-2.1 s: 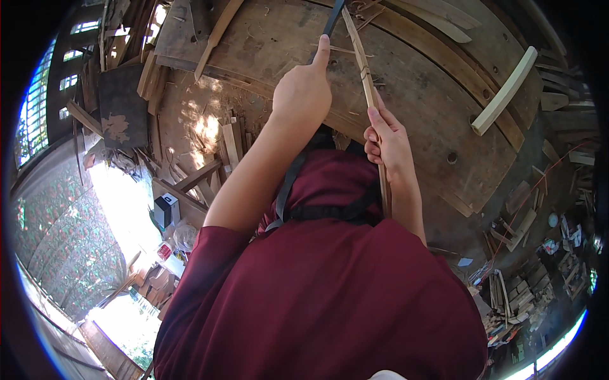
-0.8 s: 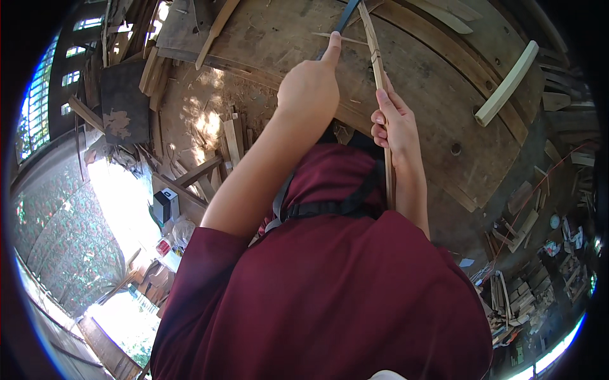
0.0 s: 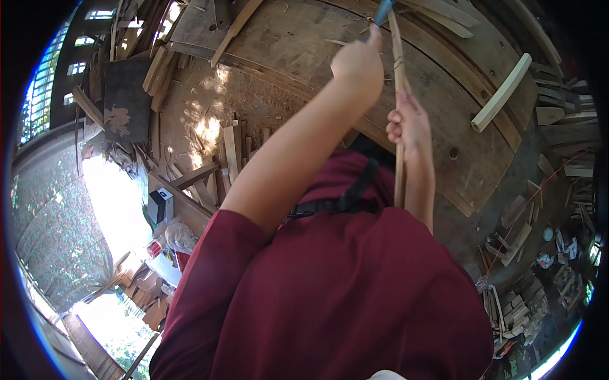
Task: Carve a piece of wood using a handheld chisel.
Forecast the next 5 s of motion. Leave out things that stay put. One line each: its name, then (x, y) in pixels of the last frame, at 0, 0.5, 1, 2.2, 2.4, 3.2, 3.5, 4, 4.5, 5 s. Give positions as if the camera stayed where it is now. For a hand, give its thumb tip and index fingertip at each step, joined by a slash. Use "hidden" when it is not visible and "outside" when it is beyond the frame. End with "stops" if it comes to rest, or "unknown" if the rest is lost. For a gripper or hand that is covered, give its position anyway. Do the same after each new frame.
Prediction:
long curved carved wooden strip: (400, 80) (385, 99) (401, 108) (392, 110) (393, 110) (384, 108) (391, 110) (403, 109) (408, 105) (412, 107)
dark metal file with wooden handle: (377, 23) (342, 34) (300, 37) (306, 25) stops
round sandpaper disc: hidden hidden hidden (376, 30) (375, 28) (368, 30) (373, 27) (400, 64) (384, 30) (399, 51)
left hand: (363, 58)/(365, 23) (333, 64)/(334, 36) (299, 53)/(293, 33) (378, 46)/(395, 39) (387, 52)/(401, 45) (375, 61)/(386, 60) (379, 56)/(388, 53) (401, 71)/(411, 68) (396, 54)/(400, 53) (400, 62)/(404, 62)
right hand: (395, 93)/(393, 84) (387, 112)/(383, 100) (416, 126)/(400, 134) (402, 130)/(386, 132) (403, 129)/(389, 127) (390, 128)/(381, 120) (395, 128)/(388, 118) (407, 128)/(400, 119) (414, 123)/(404, 115) (418, 126)/(409, 118)

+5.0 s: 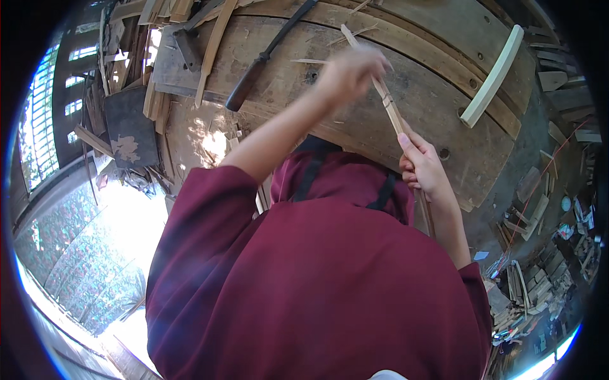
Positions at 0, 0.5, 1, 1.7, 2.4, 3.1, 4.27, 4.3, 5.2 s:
long curved carved wooden strip: (393, 112) (391, 112) (382, 115) (384, 98) (381, 97) (375, 97) (397, 143) stops
round sandpaper disc: (368, 56) (368, 60) (363, 68) (327, 45) (69, 198) (335, 48) (375, 81) (377, 89) (379, 104)
left hand: (373, 66)/(377, 65) (375, 64)/(377, 62) (370, 84)/(378, 75) (348, 60)/(346, 35) (79, 291)/(155, 376) (351, 66)/(351, 28) (381, 101)/(399, 87) (375, 98)/(395, 88) (373, 110)/(393, 108)
right hand: (400, 133)/(393, 122) (396, 131)/(389, 120) (385, 134)/(381, 120) (384, 116)/(385, 103) (375, 114)/(380, 102) (369, 116)/(375, 102) (403, 158)/(396, 142) stops

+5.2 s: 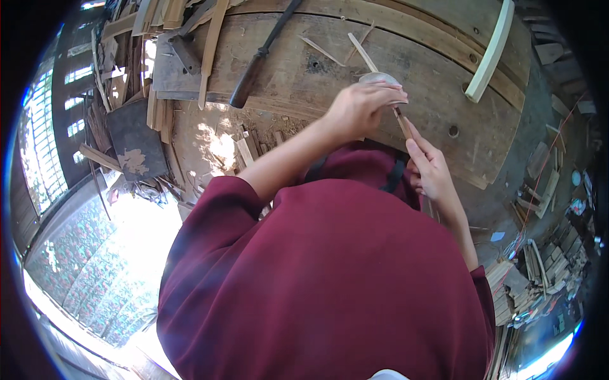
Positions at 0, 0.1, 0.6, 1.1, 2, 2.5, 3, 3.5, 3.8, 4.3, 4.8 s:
long curved carved wooden strip: (403, 124) (402, 119) (406, 110) (404, 107) (417, 102) (416, 104) (420, 108) (420, 100) (420, 102) (428, 106) (421, 117)
round sandpaper disc: (383, 85) (346, 46) (374, 68) (350, 48) (375, 51) (350, 36) (385, 68) (358, 33) (349, 27) (297, 11) (304, 38)
left hand: (377, 93)/(397, 89) (363, 74)/(380, 65) (373, 77)/(388, 69) (356, 54)/(364, 46) (376, 58)/(388, 53) (360, 45)/(366, 40) (384, 70)/(398, 65) (374, 51)/(385, 47) (367, 42)/(376, 38) (318, 3)/(317, 0) (388, 74)/(391, 50)
right hand: (409, 138)/(401, 121) (410, 136)/(403, 119) (411, 123)/(404, 105) (408, 122)/(403, 104) (422, 118)/(415, 99) (422, 120)/(418, 100) (427, 121)/(422, 100) (425, 119)/(419, 104) (424, 116)/(418, 99) (437, 121)/(427, 107) (427, 134)/(421, 115)

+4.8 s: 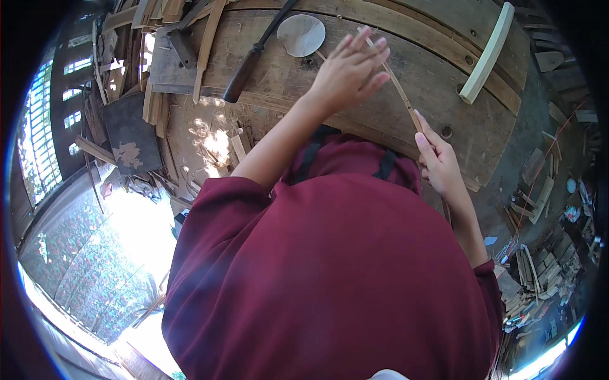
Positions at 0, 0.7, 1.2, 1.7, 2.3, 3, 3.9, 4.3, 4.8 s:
long curved carved wooden strip: (414, 117) (409, 119) (404, 115) (405, 114) (422, 115) (407, 115) (398, 119) stops
round sandpaper disc: (301, 35) (302, 32) (360, 41) (358, 33) (340, 12) (389, 72) (376, 67) (346, 31) (290, 2)
left hand: (382, 74)/(386, 50) (315, 34)/(302, 13) (352, 69)/(379, 55) (358, 56)/(377, 43) (348, 12)/outside (378, 82)/(403, 81) (362, 74)/(386, 72) (353, 53)/(373, 46) (296, 2)/outside
right hand: (419, 134)/(414, 115) (413, 134)/(407, 116) (410, 129)/(403, 112) (410, 129)/(404, 109) (423, 128)/(419, 110) (409, 129)/(406, 109) (400, 134)/(397, 115) (400, 134)/(397, 115) (410, 135)/(398, 124)

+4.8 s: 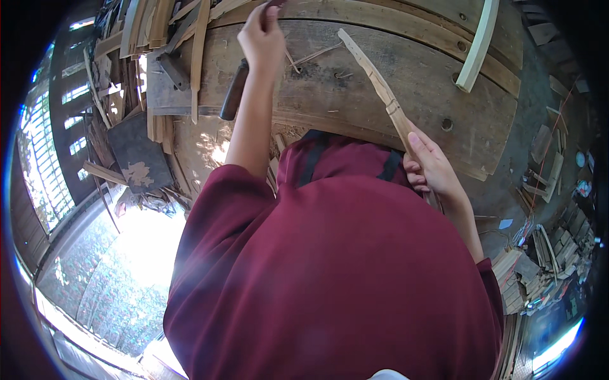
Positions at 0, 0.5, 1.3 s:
round sandpaper disc: (271, 10) (308, 36) (373, 54)
left hand: (279, 9)/(273, 5) (314, 35)/(317, 23) (376, 77)/(393, 75)
right hand: (410, 133)/(397, 121) (418, 123)/(394, 115) (413, 119)/(394, 113)

